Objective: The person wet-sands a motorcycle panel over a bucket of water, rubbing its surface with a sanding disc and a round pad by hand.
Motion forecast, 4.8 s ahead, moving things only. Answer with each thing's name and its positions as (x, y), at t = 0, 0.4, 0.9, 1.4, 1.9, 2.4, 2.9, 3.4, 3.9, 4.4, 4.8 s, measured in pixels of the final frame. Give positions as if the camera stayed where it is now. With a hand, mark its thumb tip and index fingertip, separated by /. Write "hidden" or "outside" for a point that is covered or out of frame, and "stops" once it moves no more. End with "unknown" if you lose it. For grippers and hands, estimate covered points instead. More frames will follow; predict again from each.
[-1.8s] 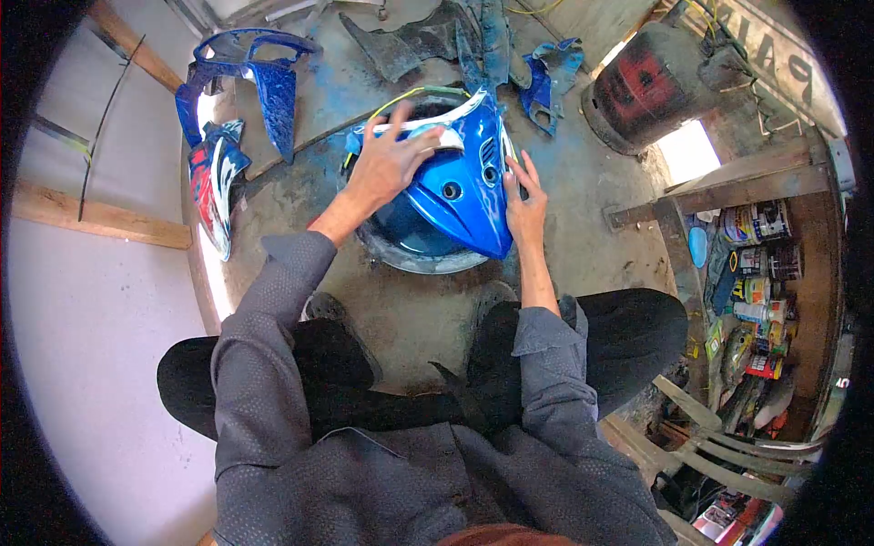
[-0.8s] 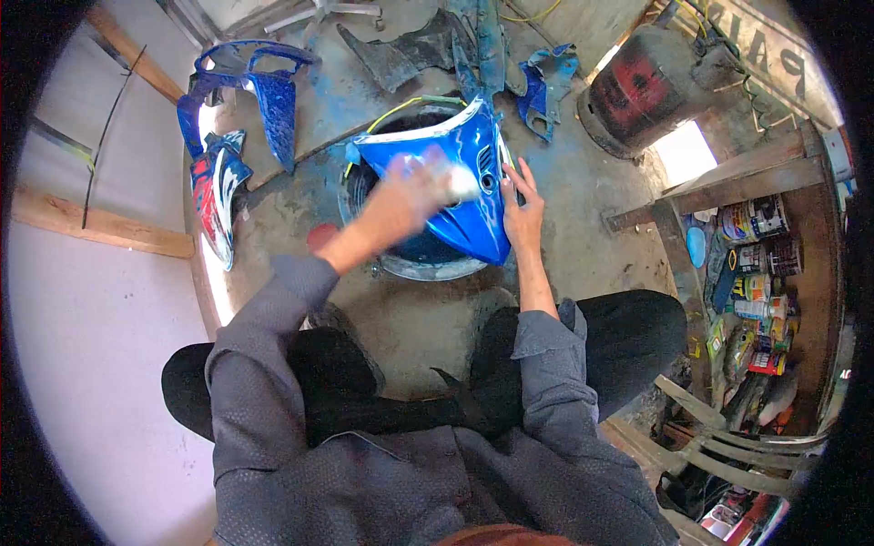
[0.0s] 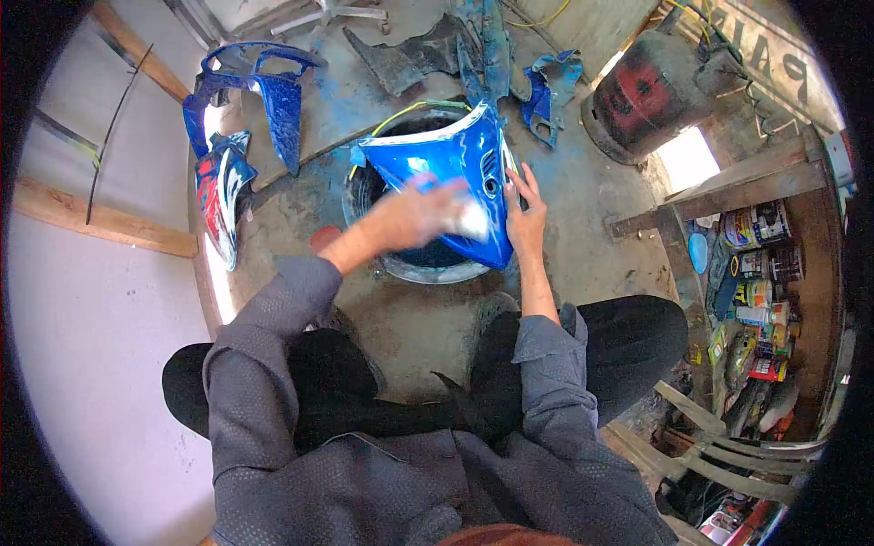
round red sanding disc with white backing: (468, 218) (439, 162) (448, 165) (453, 176) (461, 206) (446, 175) (476, 250) (408, 162) (448, 197) (460, 203) (415, 159)
left hand: (442, 222)/(463, 209) (422, 177)/(428, 156) (439, 144)/(448, 143) (439, 181)/(469, 158) (450, 216)/(476, 197) (446, 199)/(458, 172) (464, 258)/(486, 244) (411, 178)/(416, 155) (446, 217)/(453, 193) (450, 220)/(465, 196) (416, 178)/(421, 151)

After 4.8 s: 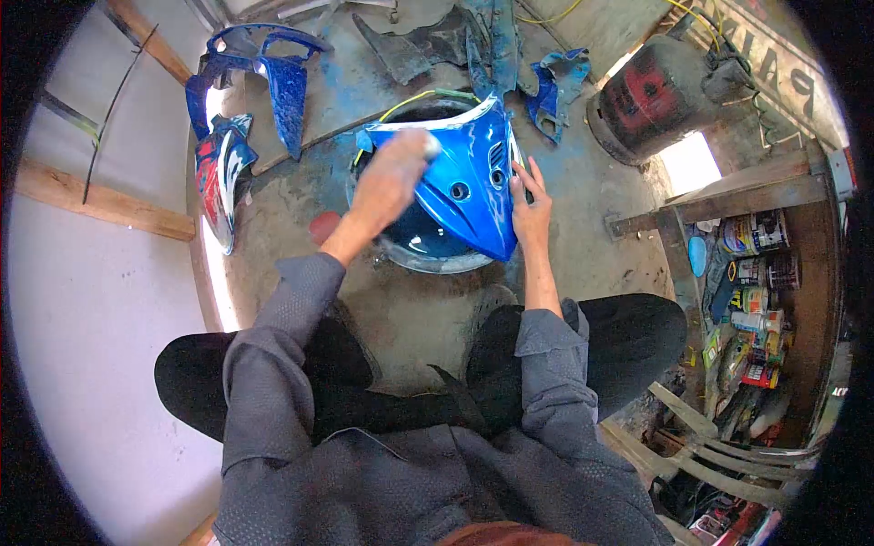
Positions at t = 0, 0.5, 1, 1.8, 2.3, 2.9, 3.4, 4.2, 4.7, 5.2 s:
round red sanding disc with white backing: (423, 146) (482, 216) (449, 149) (487, 252) (396, 140) (439, 164) (476, 202) (483, 237) (408, 138) (496, 234)
left hand: (424, 165)/(430, 138) (468, 233)/(484, 211) (447, 169)/(460, 146) (470, 262)/(490, 248) (410, 165)/(412, 138) (430, 184)/(443, 158) (463, 221)/(476, 195) (464, 248)/(487, 232) (410, 174)/(419, 154) (476, 250)/(488, 231)

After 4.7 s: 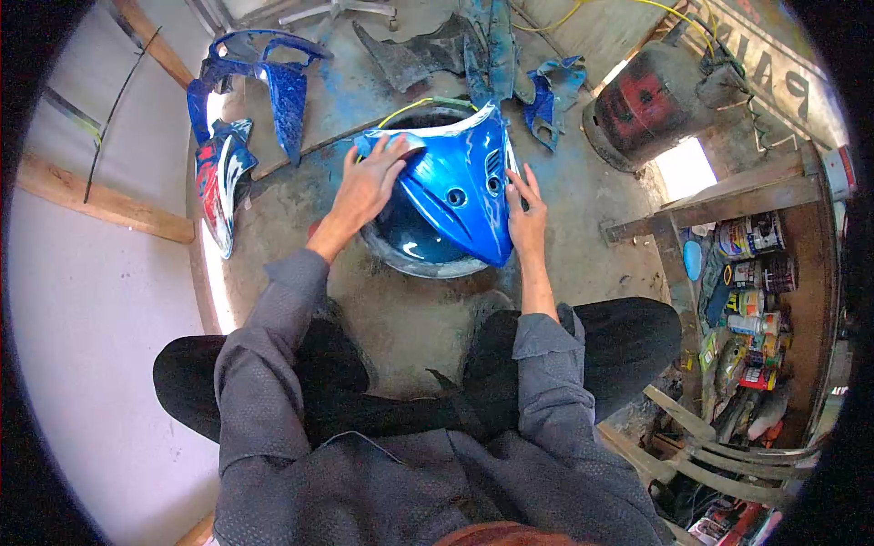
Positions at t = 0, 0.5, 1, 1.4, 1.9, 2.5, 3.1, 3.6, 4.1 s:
round red sanding disc with white backing: (406, 145) (492, 239) (454, 185) (408, 150) (470, 204) (446, 178) (487, 252) (442, 144) (481, 233)
left hand: (407, 180)/(417, 160) (472, 255)/(484, 236) (440, 202)/(451, 179) (420, 185)/(430, 163) (449, 217)/(461, 193) (429, 200)/(442, 177) (471, 268)/(489, 252) (440, 180)/(447, 155) (458, 247)/(483, 230)

